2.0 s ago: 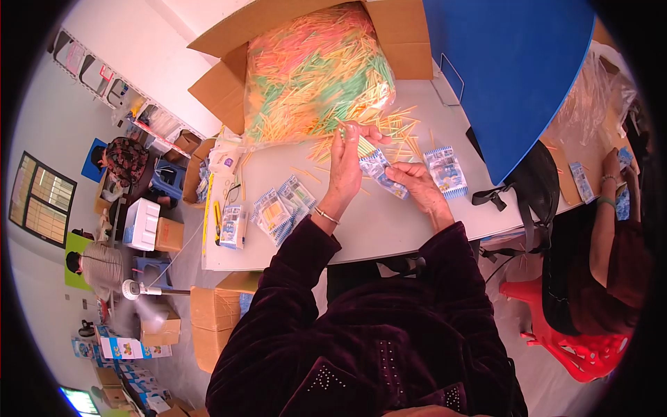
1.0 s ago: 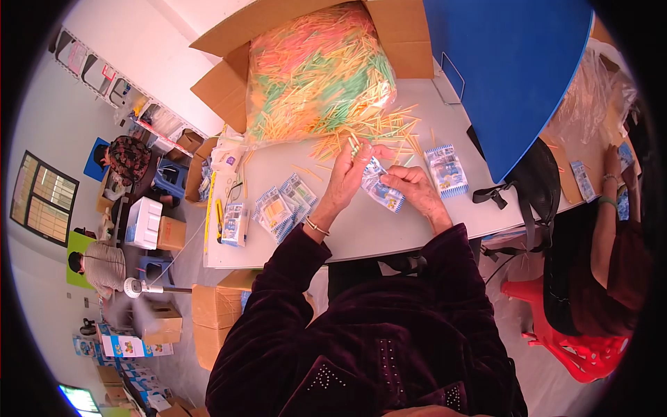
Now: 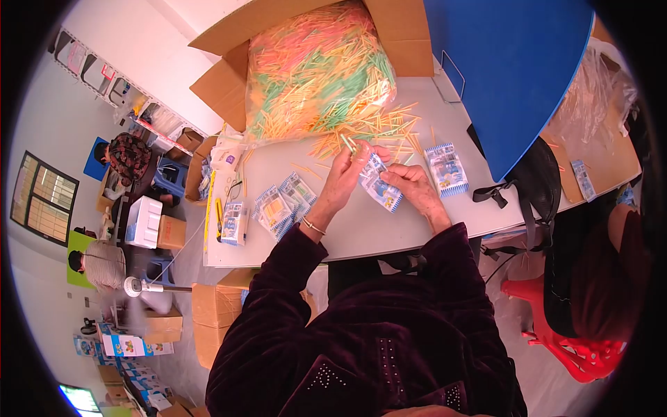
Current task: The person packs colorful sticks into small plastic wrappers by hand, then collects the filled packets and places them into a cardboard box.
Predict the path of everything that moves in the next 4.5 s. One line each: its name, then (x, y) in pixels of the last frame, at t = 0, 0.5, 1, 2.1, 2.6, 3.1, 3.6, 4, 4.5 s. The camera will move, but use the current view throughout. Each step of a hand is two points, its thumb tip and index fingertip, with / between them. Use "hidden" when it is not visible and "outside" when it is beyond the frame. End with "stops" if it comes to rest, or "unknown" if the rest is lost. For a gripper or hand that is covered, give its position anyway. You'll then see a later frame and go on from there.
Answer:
blue and white plastic wrapper: (380, 183) (374, 156) (380, 159) (361, 167) (265, 205) stops
blue and white plastic wrapper: (446, 168) (446, 168) (446, 168) (446, 168) (442, 167) (433, 161) (375, 178) (365, 177) (364, 173)
bunch of colorful sticks: (351, 147) (357, 128) hidden hidden hidden hidden hidden hidden hidden
left hand: (366, 147)/(374, 148) (343, 114)/(356, 115) (373, 138)/(377, 128) (366, 161)/(365, 134) (264, 196)/(262, 183) (305, 181)/(294, 162) (363, 166)/(363, 163) (361, 160)/(358, 156) (339, 114)/(340, 110)
right hand: (383, 176)/(377, 176) (384, 149)/(377, 147) (387, 150)/(380, 148) (371, 173)/(367, 171) (448, 162)/(463, 155) (439, 153)/(444, 149) (384, 176)/(386, 164) (373, 173)/(375, 177) (374, 172)/(380, 177)

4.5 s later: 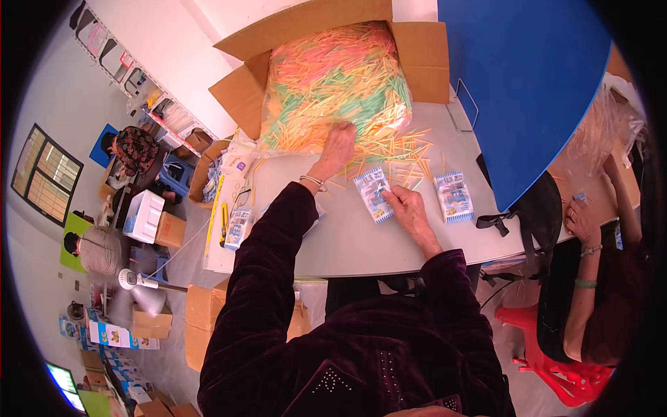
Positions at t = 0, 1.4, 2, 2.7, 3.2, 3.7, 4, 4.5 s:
blue and white plastic wrapper: (375, 194) (394, 178) (399, 150) (409, 157) (384, 180) (381, 187) stops
bunch of colorful sticks: hidden (338, 127) (391, 195) (367, 165) (345, 134) (345, 134) (352, 142) (358, 151)
left hand: (355, 134)/(356, 129) (350, 139)/(346, 134) (398, 185)/(402, 194) (374, 152)/(379, 156) (345, 122)/(353, 125) (343, 119)/(352, 122) (349, 126)/(362, 130) (358, 138)/(373, 142)
right hand: (385, 194)/(390, 199) (399, 181)/(400, 194) (408, 153)/(401, 157) (416, 160)/(409, 167) (393, 181)/(388, 186) (391, 186)/(387, 192) (390, 188)/(384, 191) (388, 189)/(382, 191)

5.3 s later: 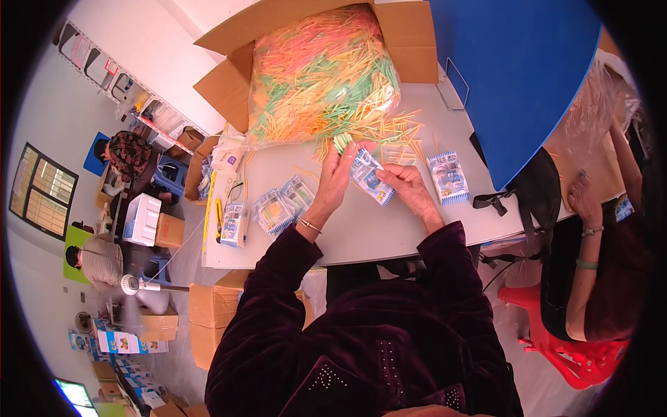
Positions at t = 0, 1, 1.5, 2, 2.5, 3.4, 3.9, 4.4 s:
blue and white plastic wrapper: (371, 176) (372, 173) (370, 174) (366, 179) (366, 183) (360, 197) (278, 207) (263, 209)
blue and white plastic wrapper: (448, 176) (448, 176) (448, 176) (448, 176) (448, 176) (448, 176) (443, 171) (393, 158)
left hand: (352, 142)/(367, 144) (359, 155)/(365, 145) (374, 168)/(372, 150) (364, 178)/(366, 150) (369, 180)/(370, 156) (362, 191)/(368, 175) (270, 199)/(265, 186) (326, 177)/(318, 159)
right hand: (379, 174)/(372, 174) (382, 170)/(373, 166) (375, 183)/(369, 183) (371, 187)/(367, 187) (367, 196)/(363, 197) (373, 198)/(373, 195) (441, 168)/(454, 166) (401, 165)/(403, 155)

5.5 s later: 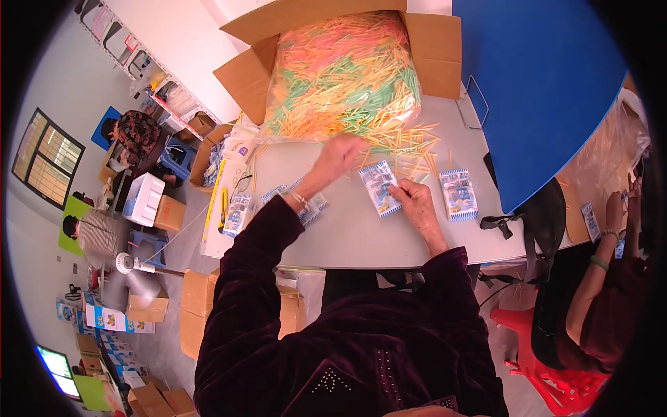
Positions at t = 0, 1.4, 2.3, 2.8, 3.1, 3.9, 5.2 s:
blue and white plastic wrapper: (381, 188) (380, 189) (390, 178) (418, 135) (406, 137) (421, 149) (390, 192)
bunch of colorful sticks: hidden hidden (346, 117) (394, 173) (396, 179) (370, 146) (367, 140)
left hand: (364, 150)/(361, 149) (354, 120)/(356, 112) (358, 129)/(351, 124) (401, 171)/(406, 176) (405, 168)/(413, 170) (377, 139)/(383, 146) (373, 128)/(384, 138)
right hand: (391, 189)/(390, 194) (388, 190)/(394, 196) (398, 181)/(396, 186) (423, 142)/(415, 142) (412, 140)/(405, 140) (426, 154)/(421, 159) (400, 195)/(399, 206)

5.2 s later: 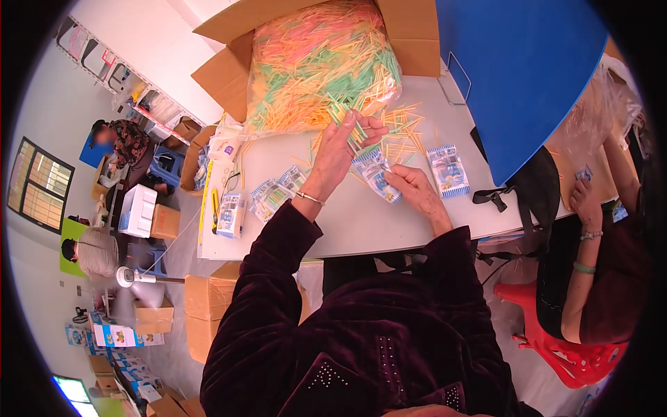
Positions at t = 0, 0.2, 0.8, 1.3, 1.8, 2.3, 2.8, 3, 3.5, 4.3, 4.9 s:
blue and white plastic wrapper: (377, 174) (378, 176) (380, 178) (378, 173) (379, 164) (375, 167) (377, 166) (393, 178) (382, 174) (368, 168) (307, 174)
bunch of colorful sticks: (348, 124) (349, 128) (353, 138) (357, 138) (368, 139) hidden hidden hidden hidden hidden hidden
left hand: (353, 112)/(365, 120) (351, 113)/(367, 124) (362, 137)/(380, 145) (367, 143)/(380, 146) (376, 156)/(369, 124) (369, 153)/(373, 137) (386, 159)/(386, 146) (411, 163)/(405, 146) (416, 190)/(413, 175) (363, 168)/(367, 152) (300, 174)/(295, 158)
right hand: (387, 176)/(388, 187) (386, 178)/(386, 188) (390, 180)/(390, 187) (387, 174)/(382, 174) (389, 165)/(384, 164) (385, 174)/(386, 171) (378, 182)/(383, 181) (386, 184)/(387, 182) (381, 188)/(383, 185) (372, 180)/(369, 173) (351, 180)/(352, 179)

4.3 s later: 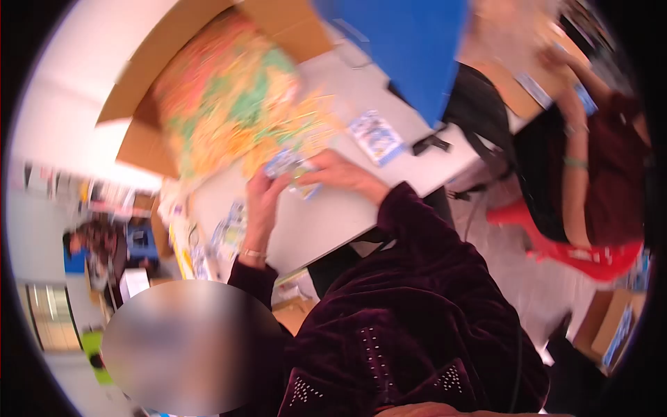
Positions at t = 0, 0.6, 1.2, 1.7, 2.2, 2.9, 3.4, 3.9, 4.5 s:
blue and white plastic wrapper: (293, 172) (239, 207) (230, 241) (228, 243) (232, 241) hidden hidden hidden hidden
stack of filled packets: (228, 238) (228, 238) (227, 247) (224, 248) (228, 245) (247, 247) (242, 239) (221, 349) (276, 360)
left hand: (287, 175)/(285, 158) (232, 210)/(222, 197) (227, 243)/(211, 242) (217, 251)/(209, 248) (228, 240)/(219, 235) (260, 251)/(231, 239) (260, 245)/(221, 239) (226, 346)/(216, 347) (275, 356)/(268, 363)
right hand: (301, 182)/(297, 176) (282, 192)/(284, 189) (238, 233)/(239, 218) (242, 243)/(236, 230) (246, 242)/(238, 226) (271, 248)/(249, 218) (267, 255)/(247, 209) (262, 257)/(238, 214) (253, 245)/(243, 208)

